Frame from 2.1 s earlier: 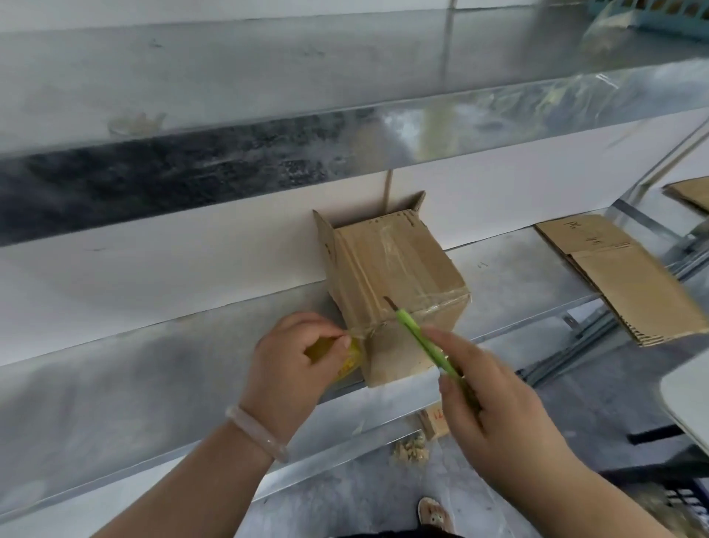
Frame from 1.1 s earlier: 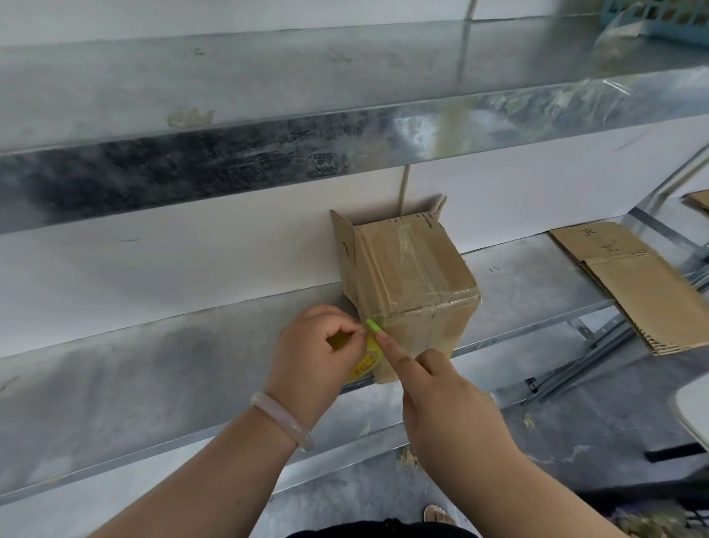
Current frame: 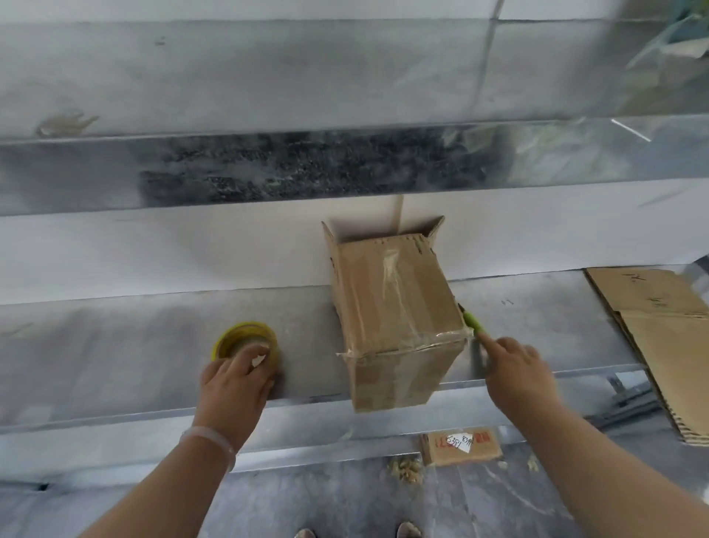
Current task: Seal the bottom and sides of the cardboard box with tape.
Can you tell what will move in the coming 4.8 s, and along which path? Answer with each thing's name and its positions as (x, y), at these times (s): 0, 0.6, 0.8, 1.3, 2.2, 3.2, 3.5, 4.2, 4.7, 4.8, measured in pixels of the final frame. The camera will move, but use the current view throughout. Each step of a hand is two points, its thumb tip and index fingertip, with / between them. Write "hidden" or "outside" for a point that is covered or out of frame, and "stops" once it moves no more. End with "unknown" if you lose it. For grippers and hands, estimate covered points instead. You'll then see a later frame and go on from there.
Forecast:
small brown cardboard box: (394, 314) (399, 318) (397, 310) (398, 306) (395, 299) (397, 315) (421, 312) (407, 290) (377, 296) (377, 295)
yellow tape roll: (245, 346) (257, 359) (257, 359) (257, 359) (257, 359) (257, 359) (257, 359) (257, 359) (248, 354) (247, 353)
green utility knife: (473, 323) (497, 341) stops
left hand: (268, 382)/(275, 374) (371, 350)/(325, 319) (403, 318)/(345, 297) (379, 326)/(340, 296) (400, 321)/(380, 293) (386, 337)/(365, 296) (332, 354)/(324, 319) (347, 372)/(332, 341) (265, 394)/(257, 354) (261, 405)/(260, 363)
right hand: (491, 360)/(482, 326) (446, 350)/(455, 300) (414, 321)/(420, 288) (462, 309)/(430, 295) (416, 317)/(420, 300) (452, 331)/(457, 273) (495, 364)/(552, 268) (434, 348)/(417, 285) (375, 368)/(342, 307) (380, 378)/(351, 322)

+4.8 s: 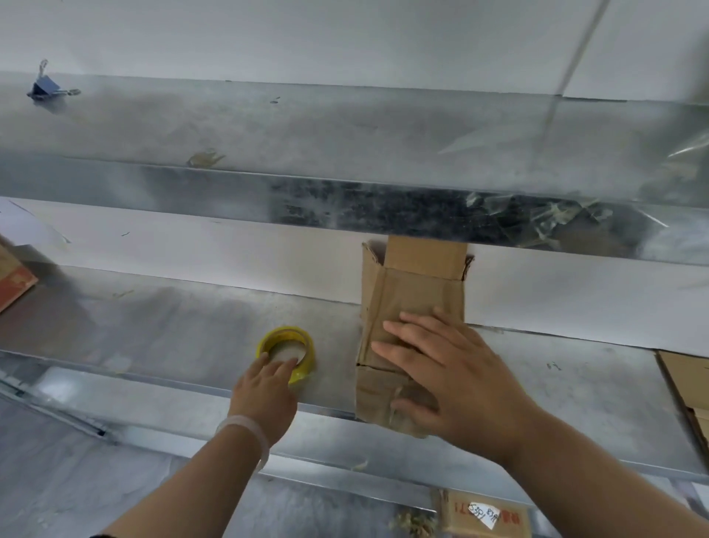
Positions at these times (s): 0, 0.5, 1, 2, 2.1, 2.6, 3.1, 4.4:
yellow tape roll: (286, 353) (290, 326) (270, 296) (195, 328) (203, 333) (273, 364) (312, 357) (334, 361)
left hand: (288, 404)/(295, 366) (299, 340)/(302, 330) (300, 314)/(315, 289) (251, 338)/(247, 340) (258, 343)/(247, 343) (315, 365)/(300, 352) (344, 362)/(319, 344) (352, 361)/(339, 355)
right hand: (395, 403)/(379, 345) (384, 360)/(387, 310) (312, 318)/(321, 297) (383, 316)/(368, 327) (399, 324)/(385, 334) (501, 356)/(491, 366) (523, 379)/(514, 382) (467, 394)/(467, 399)

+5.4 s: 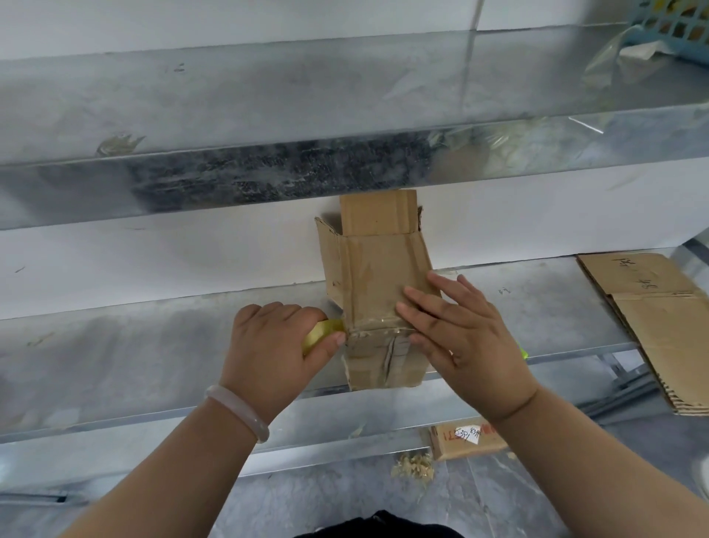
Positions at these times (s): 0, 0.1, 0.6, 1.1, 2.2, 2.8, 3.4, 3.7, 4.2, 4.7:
yellow tape roll: (322, 335) (322, 332) (310, 335) (294, 351) (314, 346) (310, 347) (314, 351) (316, 355) (298, 351) hidden
green utility knife: (523, 354) (523, 354) (523, 354) (523, 354) (477, 323) (356, 348) (341, 341) (343, 339) (352, 354) (492, 345)
left hand: (339, 329)/(320, 333) (340, 328)/(321, 330) (321, 339)/(328, 312) (322, 343)/(334, 303) (324, 331)/(329, 335) (326, 334)/(325, 336) (330, 336)/(330, 339) (333, 337)/(333, 341) (313, 323)/(313, 329) (271, 320)/(273, 328)
right hand: (413, 325)/(401, 298) (408, 327)/(398, 289) (361, 328)/(348, 304) (361, 325)/(348, 303) (493, 342)/(494, 338) (365, 418)/(337, 335) (358, 400)/(345, 328) (366, 401)/(353, 325) (370, 425)/(351, 348) (496, 383)/(496, 360)

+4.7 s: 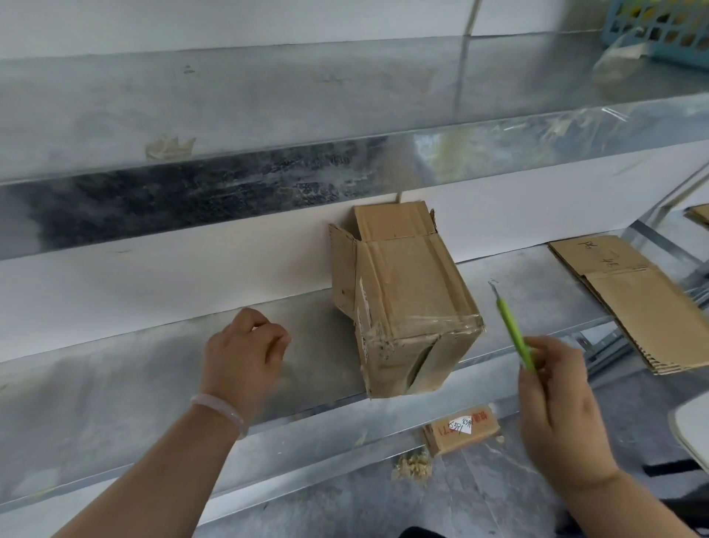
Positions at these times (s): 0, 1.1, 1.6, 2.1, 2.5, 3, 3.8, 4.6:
small brown cardboard box: (407, 300) (433, 288) (426, 285) (426, 290) (430, 290) (494, 309) (409, 317) (405, 313)
green utility knife: (514, 331) (479, 320) stops
left hand: (283, 335)/(284, 343) (407, 316)/(368, 294) (398, 309)/(382, 288) (383, 324)/(356, 300) (405, 322)/(371, 289) (367, 318)/(370, 306) (381, 303)/(340, 268) (382, 297)/(353, 268)
right hand: (527, 366)/(523, 345) (453, 300)/(451, 270) (450, 304)/(433, 288) (464, 295)/(437, 283) (468, 291)/(436, 282) (532, 306)/(559, 227) (432, 272)/(439, 231) (400, 294)/(403, 249)

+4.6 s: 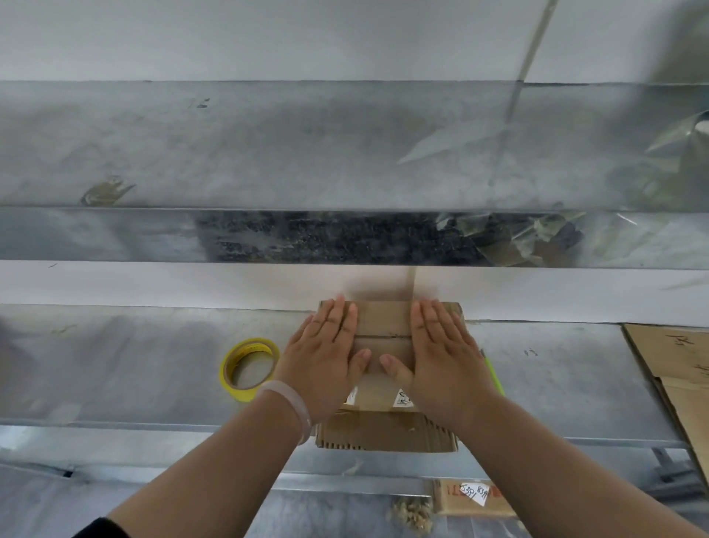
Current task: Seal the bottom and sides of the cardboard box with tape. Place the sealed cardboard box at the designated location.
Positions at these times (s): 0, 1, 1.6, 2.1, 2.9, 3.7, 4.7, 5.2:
small brown cardboard box: (385, 372) (392, 372) (395, 373) (395, 375) (395, 379) (419, 423) (395, 390) (304, 413)
left hand: (369, 346)/(358, 304) (358, 334)/(344, 298) (373, 329)/(356, 301) (346, 318)/(320, 285) (352, 341)/(319, 298) (317, 378)/(332, 351) (297, 353)/(310, 367) (171, 405)/(184, 393)
right hand: (388, 349)/(416, 297) (431, 331)/(439, 297) (408, 330)/(436, 290) (439, 327)/(462, 293) (425, 357)/(458, 300) (523, 362)/(480, 354) (460, 353)/(469, 363) (430, 358)/(424, 378)

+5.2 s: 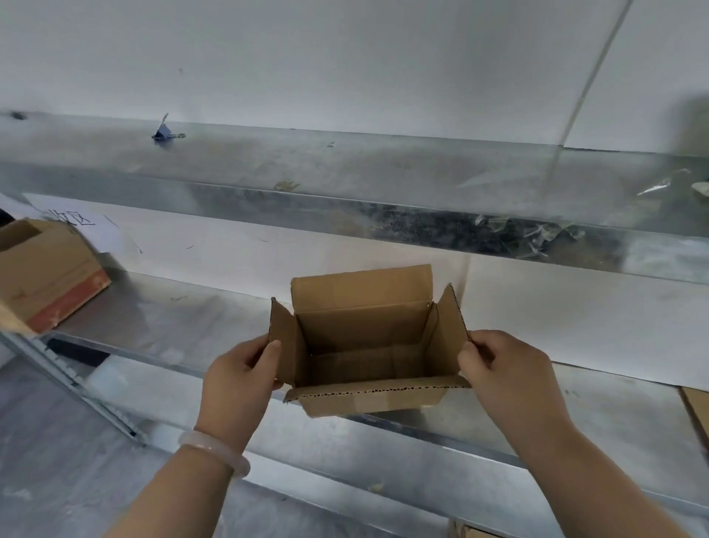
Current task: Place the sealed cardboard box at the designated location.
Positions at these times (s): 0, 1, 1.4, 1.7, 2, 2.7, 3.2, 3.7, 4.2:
small brown cardboard box: (369, 346) (5, 291) outside outside outside outside hidden hidden hidden
flattened cardboard box: (698, 410) (698, 410) (698, 410) (698, 410) (698, 410) (698, 410) (698, 410) (698, 410) outside
left hand: (272, 338)/(280, 334) outside outside outside outside (130, 362)/(178, 323) outside outside outside
right hand: (466, 343)/(458, 360) (115, 252)/(125, 251) (88, 244)/(133, 221) (42, 283)/(87, 275) (37, 268)/(51, 264) (110, 389)/(201, 345) outside outside outside

